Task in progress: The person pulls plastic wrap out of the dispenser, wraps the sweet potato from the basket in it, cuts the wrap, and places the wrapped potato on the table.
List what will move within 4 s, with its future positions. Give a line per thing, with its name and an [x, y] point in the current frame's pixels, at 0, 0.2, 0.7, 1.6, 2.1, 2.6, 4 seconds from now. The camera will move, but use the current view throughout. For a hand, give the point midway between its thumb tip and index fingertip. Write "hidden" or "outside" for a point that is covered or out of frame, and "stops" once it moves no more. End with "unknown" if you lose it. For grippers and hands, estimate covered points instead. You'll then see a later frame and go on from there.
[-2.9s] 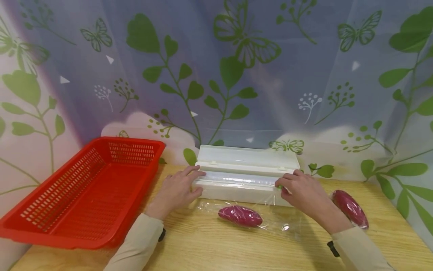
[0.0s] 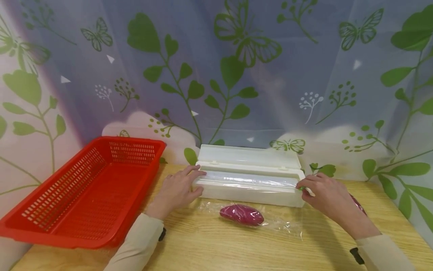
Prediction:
purple sweet potato: [242, 215] [242, 215] [242, 215] [242, 215] [242, 215] [242, 215] [244, 223]
sheet of clear plastic wrap: [252, 215] [252, 215] [252, 215] [252, 217] [248, 220] [248, 220] [245, 224]
right hand: [297, 188] [300, 188] [294, 191] [299, 211] [295, 235] [291, 226] [263, 220]

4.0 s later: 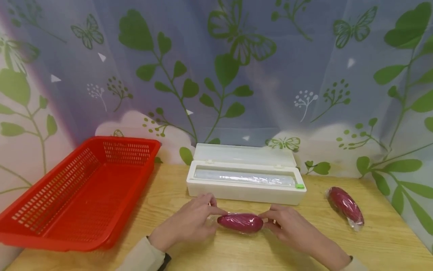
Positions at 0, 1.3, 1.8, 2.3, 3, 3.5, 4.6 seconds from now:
purple sweet potato: [240, 222] [241, 220] [241, 221] [243, 217] [244, 219] [256, 219] [332, 210]
sheet of clear plastic wrap: [242, 223] [241, 220] [242, 221] [243, 218] [244, 219] [256, 219] [332, 210]
left hand: [222, 216] [225, 216] [224, 220] [226, 210] [226, 208] [217, 191] [206, 186]
right hand: [259, 218] [249, 216] [247, 218] [247, 214] [248, 219] [257, 221] [328, 212]

